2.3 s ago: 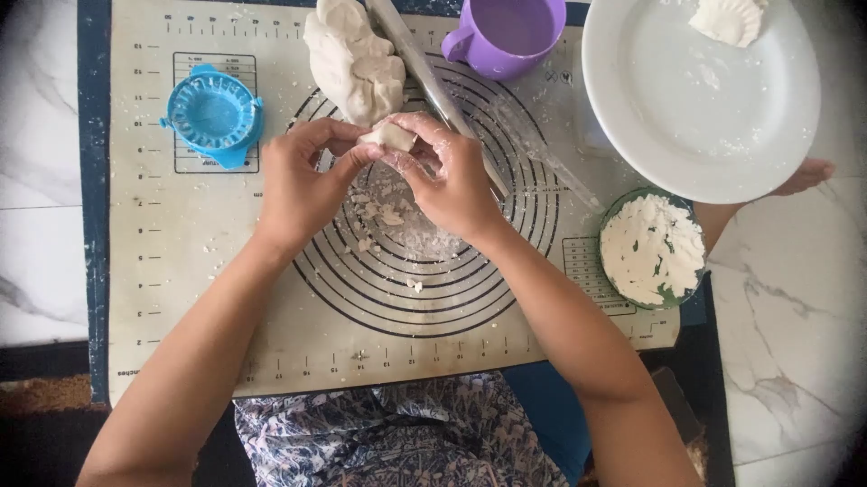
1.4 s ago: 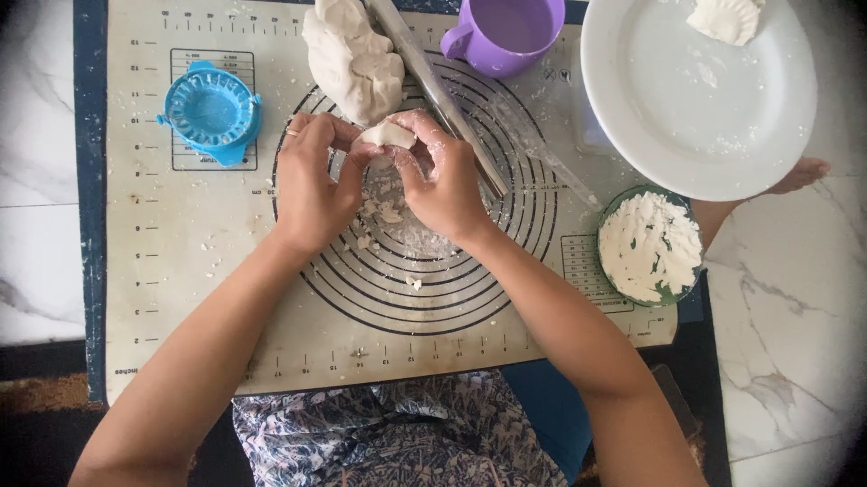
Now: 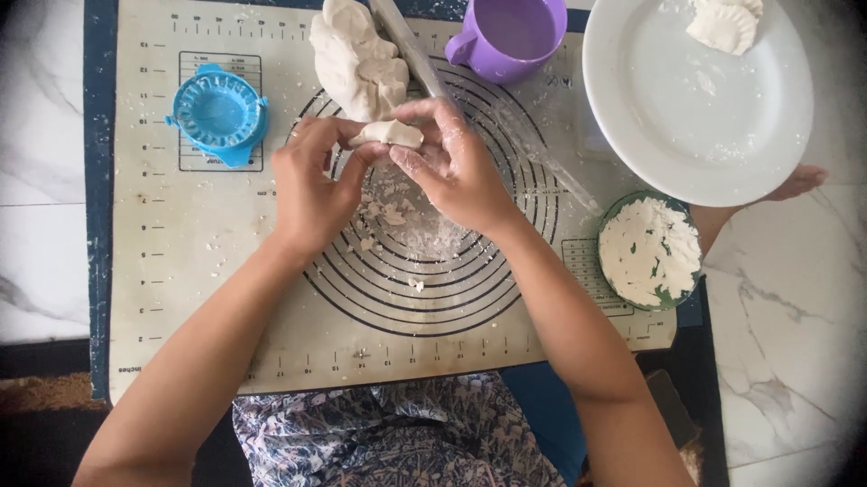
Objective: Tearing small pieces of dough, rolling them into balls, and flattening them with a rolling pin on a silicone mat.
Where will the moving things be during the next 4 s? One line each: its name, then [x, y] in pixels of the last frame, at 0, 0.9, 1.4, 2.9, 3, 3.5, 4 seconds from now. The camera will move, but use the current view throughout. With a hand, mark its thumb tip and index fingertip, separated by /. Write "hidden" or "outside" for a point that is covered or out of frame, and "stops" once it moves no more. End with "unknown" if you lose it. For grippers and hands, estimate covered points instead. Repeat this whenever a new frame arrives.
left hand: [382, 140]/[367, 136] [374, 135]/[362, 140] [392, 144]/[370, 139] [376, 142]/[355, 111] [386, 143]/[367, 117] [378, 141]/[364, 144] [346, 124]/[315, 72]
right hand: [390, 153]/[394, 119] [391, 148]/[396, 146] [397, 132]/[404, 126] [393, 142]/[402, 128] [394, 143]/[402, 130] [383, 154]/[386, 141] [407, 168]/[394, 129]

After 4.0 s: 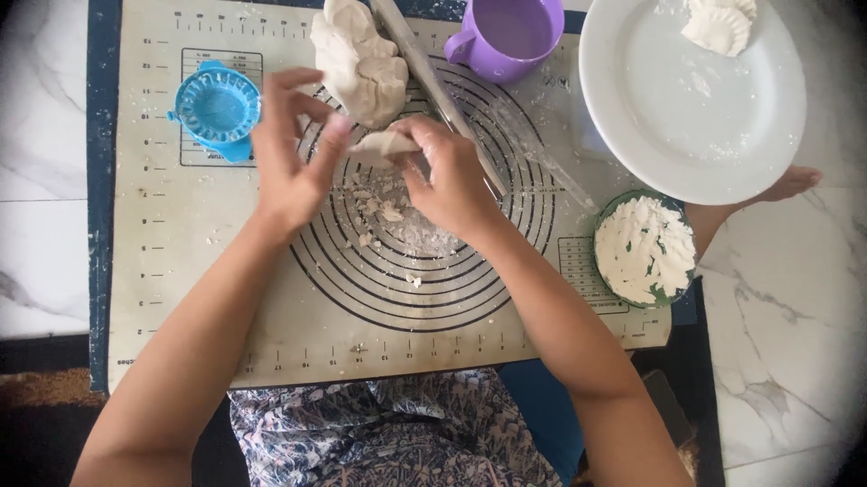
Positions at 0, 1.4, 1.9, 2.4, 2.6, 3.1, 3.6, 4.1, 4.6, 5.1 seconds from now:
small piece of white dough: [382, 143] [377, 176] [395, 195] [395, 169] [366, 150] [363, 159] [356, 229] [407, 156] [374, 204] [375, 216]
left hand: [347, 121]/[316, 70] [277, 90]/[283, 69] [277, 89]/[283, 68] [289, 91]/[293, 75] [292, 90]/[296, 75] [286, 87]/[293, 73] [277, 86]/[285, 74] [278, 82]/[285, 69] [286, 83]/[294, 73] [287, 85]/[295, 74]
right hand: [406, 167]/[393, 127] [380, 177]/[376, 191] [427, 227]/[428, 229] [420, 175]/[404, 153] [398, 175]/[382, 173] [395, 190]/[373, 179] [386, 256]/[368, 237] [436, 169]/[419, 144] [396, 214]/[380, 171] [416, 209]/[360, 191]

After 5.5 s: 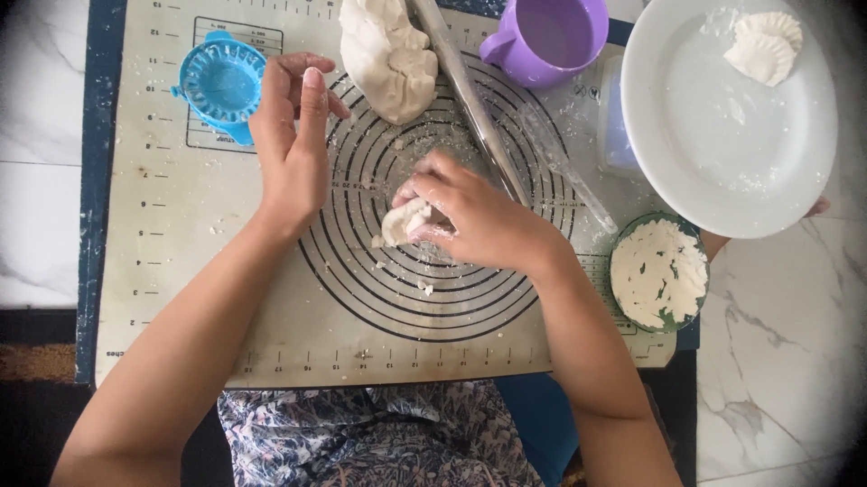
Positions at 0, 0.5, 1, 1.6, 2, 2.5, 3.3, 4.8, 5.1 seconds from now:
small piece of white dough: [406, 221] [426, 179] [439, 155] [447, 127] [404, 136] [428, 156] [417, 157] [432, 228] [436, 218]
left hand: [315, 76]/[325, 64] [314, 75]/[326, 67] [314, 77]/[327, 66] [300, 74]/[332, 72] [305, 71]/[338, 71] [308, 74]/[341, 78] [308, 73]/[341, 78] [304, 69]/[339, 74] [296, 66]/[331, 73]
right hand: [421, 232]/[404, 201] [434, 184]/[428, 165] [449, 165]/[434, 136] [453, 139]/[446, 105] [438, 159]/[410, 121] [455, 169]/[419, 147] [455, 192]/[418, 171] [463, 251]/[431, 225] [460, 241]/[430, 207]

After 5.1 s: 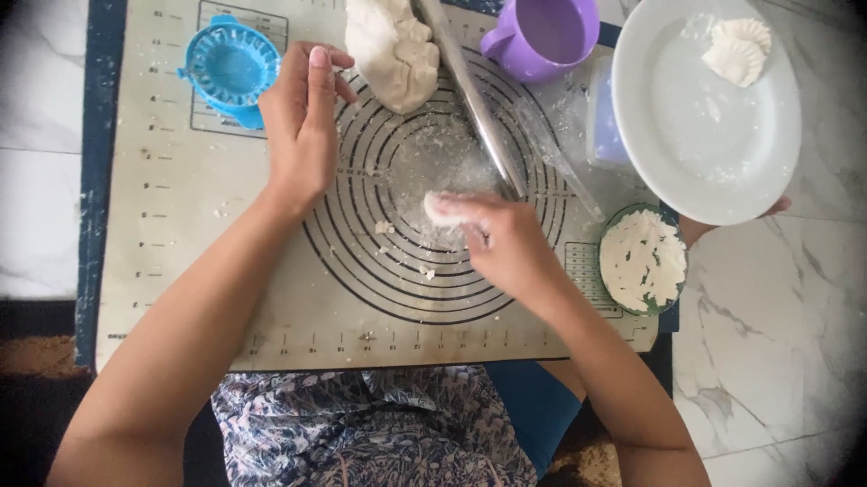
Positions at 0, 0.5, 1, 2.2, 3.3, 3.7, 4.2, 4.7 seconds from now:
small piece of white dough: [442, 208] [380, 229] [380, 242] [417, 275] [353, 263] [381, 177] [392, 195] [376, 221]
left hand: [320, 54]/[349, 64] [330, 56]/[356, 64] [324, 53]/[354, 60] [311, 44]/[343, 49] [307, 48]/[334, 55] [313, 54]/[338, 61] [311, 61]/[334, 64] [341, 84]/[361, 88]
right hand: [464, 231]/[437, 197] [411, 234]/[374, 225] [415, 246]/[376, 239] [429, 297]/[407, 275] [379, 274]/[352, 270] [409, 179]/[373, 173] [424, 203]/[399, 197] [401, 227]/[377, 236]

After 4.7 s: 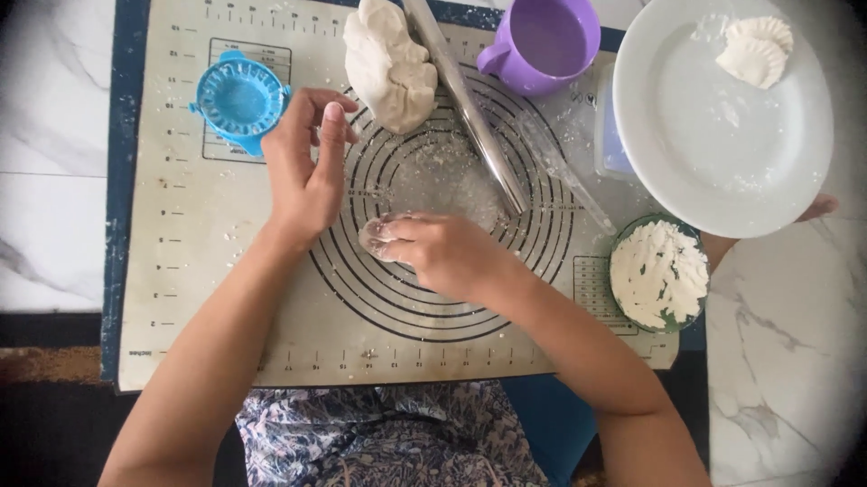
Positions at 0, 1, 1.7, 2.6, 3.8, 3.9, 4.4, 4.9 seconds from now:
small piece of white dough: [377, 237] [403, 213] [399, 208] [414, 196] [459, 158] [459, 159] [456, 160] [425, 189]
tiny dough scrap: [387, 242] [387, 242] [387, 242] [387, 242] [407, 230] [406, 229] [417, 207] hidden
left hand: [335, 107]/[356, 109] [331, 103]/[343, 104] [331, 103]/[343, 104] [342, 106]/[348, 105] [402, 237]/[401, 222] [402, 238]/[402, 221] [413, 209]/[408, 203] [425, 198]/[413, 140]
right hand: [402, 242]/[379, 252] [446, 227]/[401, 216] [411, 218]/[390, 217] [449, 205]/[412, 199] [475, 157]/[461, 135] [475, 156]/[459, 134] [470, 150]/[456, 135] [434, 179]/[421, 175]

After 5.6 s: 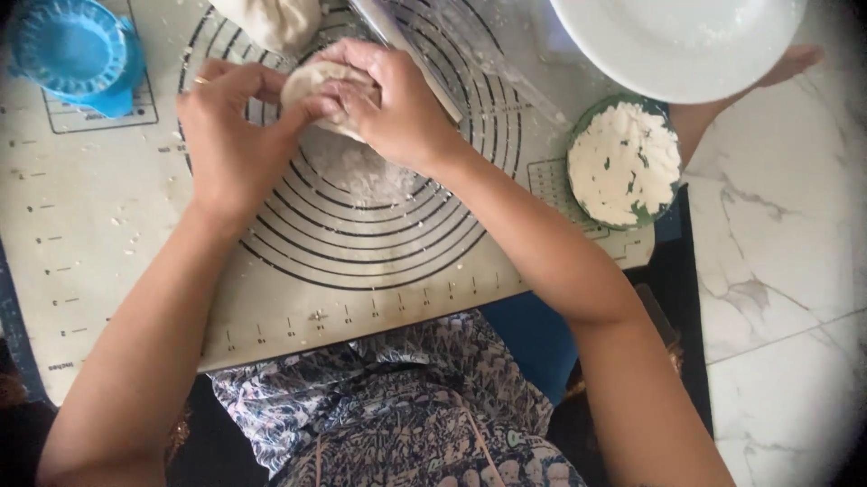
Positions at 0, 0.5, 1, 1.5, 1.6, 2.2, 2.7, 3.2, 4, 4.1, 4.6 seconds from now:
small piece of white dough: [325, 96] [328, 89] [325, 76] [340, 95] [339, 93] [322, 89] [311, 97] [313, 92] [317, 96] [321, 100] [326, 125]
left hand: [323, 105]/[292, 91] [359, 132]/[301, 44] [338, 146]/[294, 35] [319, 117]/[309, 83] [328, 115]/[315, 77] [319, 104]/[305, 68] [320, 117]/[308, 80] [320, 102]/[295, 86] [315, 97]/[302, 75] [318, 99]/[304, 73] [318, 123]/[303, 102]
right hand: [338, 95]/[310, 75] [331, 80]/[317, 63] [339, 124]/[314, 30] [333, 121]/[332, 73] [336, 122]/[336, 64] [338, 114]/[329, 70] [336, 116]/[325, 79] [330, 100]/[319, 81] [344, 116]/[327, 85] [348, 145]/[331, 95] [356, 159]/[340, 114]

